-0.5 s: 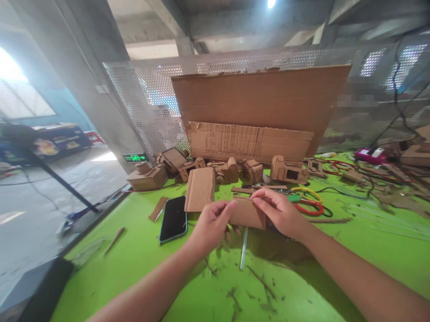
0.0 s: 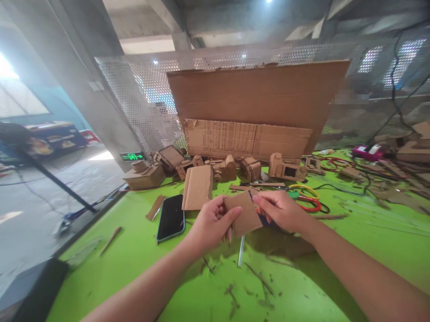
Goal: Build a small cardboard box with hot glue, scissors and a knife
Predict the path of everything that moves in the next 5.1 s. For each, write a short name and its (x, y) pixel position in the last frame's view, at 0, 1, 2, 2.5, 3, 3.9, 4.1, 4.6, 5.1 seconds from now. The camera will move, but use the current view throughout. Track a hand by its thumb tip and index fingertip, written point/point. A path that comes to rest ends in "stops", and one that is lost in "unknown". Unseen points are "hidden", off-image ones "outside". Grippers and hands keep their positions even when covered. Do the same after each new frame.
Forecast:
small flat cardboard piece: (243, 213) (258, 260) (236, 220) (197, 182) (205, 179) (233, 204) (230, 197) (228, 195) (222, 190)
cardboard box body: (198, 188) (198, 188) (198, 188) (198, 196) (212, 185) (232, 194) (227, 192) stops
black and silver pen: (270, 184) hidden (247, 163) (214, 179) (228, 173) (256, 188) (257, 191) (258, 193) (264, 186)
left hand: (244, 209)/(237, 211) (262, 264)/(263, 238) (233, 204)/(235, 201) (191, 180)/(186, 177) (203, 175)/(201, 174) (233, 201)/(215, 177) (227, 194)/(208, 176) (224, 191)/(206, 174) (221, 187)/(214, 184)
right hand: (254, 198)/(264, 214) (255, 185)/(253, 188) (248, 167)/(245, 163) (207, 186)/(212, 188) (214, 175)/(219, 173) (242, 201)/(242, 191) (245, 210)/(245, 186) (244, 207)/(242, 188) (248, 193)/(247, 184)

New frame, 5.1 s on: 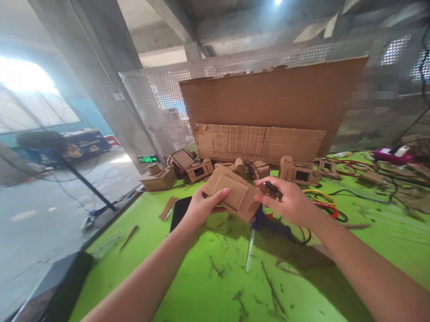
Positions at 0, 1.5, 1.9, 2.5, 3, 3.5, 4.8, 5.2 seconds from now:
small flat cardboard piece: (230, 193) (242, 229) (277, 265) (287, 281) (280, 252) (241, 286) (238, 247) (241, 250)
cardboard box body: (233, 193) (218, 192) stops
black and silver pen: (273, 191) (267, 199) (267, 202) (265, 204) (267, 199) (262, 217) (280, 192) (266, 220)
left hand: (229, 190)/(223, 187) (242, 214)/(243, 211) (271, 302)/(278, 253) (279, 308)/(284, 268) (268, 246)/(270, 248) (260, 260)/(263, 259) (265, 284)/(264, 262) (268, 288)/(272, 272)
right hand: (257, 198)/(256, 189) (259, 202)/(262, 209) (261, 207)/(263, 211) (259, 208)/(262, 212) (261, 202)/(261, 205) (256, 229)/(253, 218) (282, 167)/(267, 190) (255, 212)/(253, 228)

